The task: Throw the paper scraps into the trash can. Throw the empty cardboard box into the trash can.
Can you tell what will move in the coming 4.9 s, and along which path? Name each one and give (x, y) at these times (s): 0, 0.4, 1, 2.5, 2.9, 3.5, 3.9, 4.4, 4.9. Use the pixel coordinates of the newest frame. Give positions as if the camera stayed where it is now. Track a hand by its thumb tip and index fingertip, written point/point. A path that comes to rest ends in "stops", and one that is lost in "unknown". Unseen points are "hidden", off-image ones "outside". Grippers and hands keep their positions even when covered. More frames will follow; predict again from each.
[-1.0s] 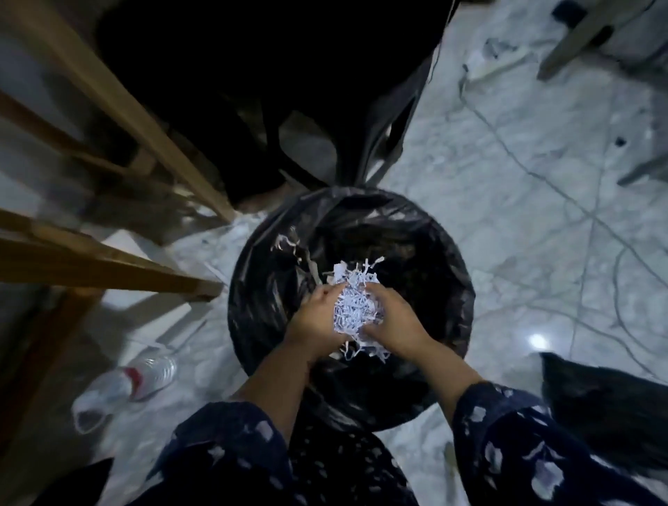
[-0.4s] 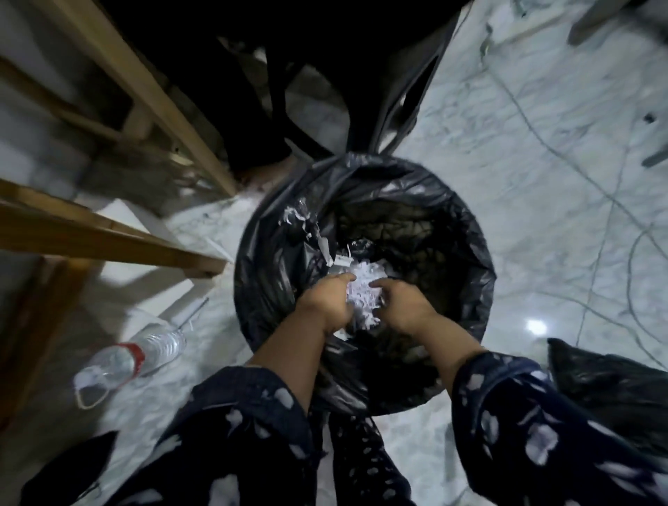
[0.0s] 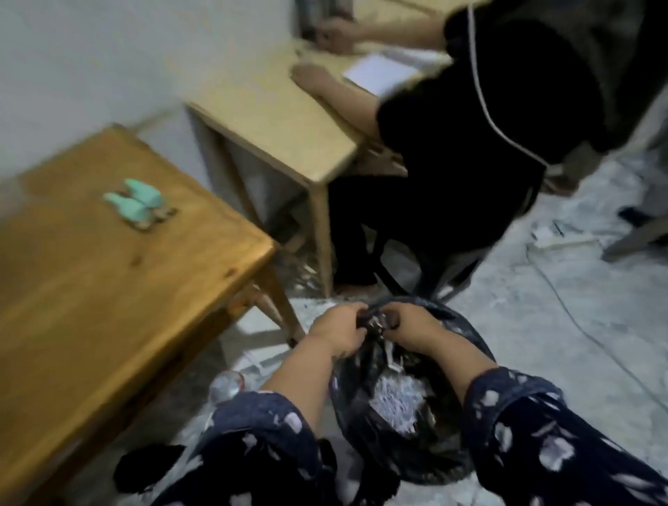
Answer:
open brown cardboard box: hidden outside outside outside outside (392, 414) (437, 399) (410, 398) (420, 391)
left hand: (365, 328)/(367, 306) (159, 307)/(160, 280) outside outside outside (330, 338)/(334, 302) (401, 352)/(407, 335) (390, 382)/(391, 380) (405, 358)/(410, 352)
right hand: (382, 334)/(378, 314) (179, 301)/(176, 279) outside outside (27, 339)/(12, 278) (488, 372)/(492, 329) (495, 390)/(497, 366) (441, 405)/(438, 394) (445, 380)/(436, 366)

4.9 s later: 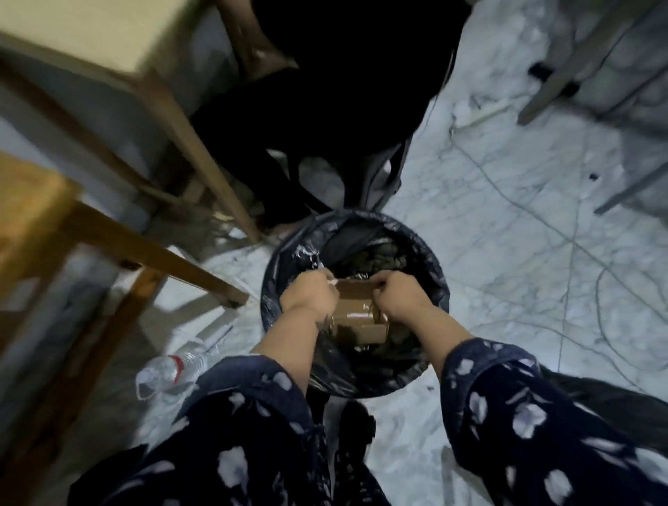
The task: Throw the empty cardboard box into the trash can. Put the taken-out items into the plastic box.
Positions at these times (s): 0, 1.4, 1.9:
left hand: (331, 282)/(336, 273) outside outside
right hand: (379, 290)/(368, 279) outside outside

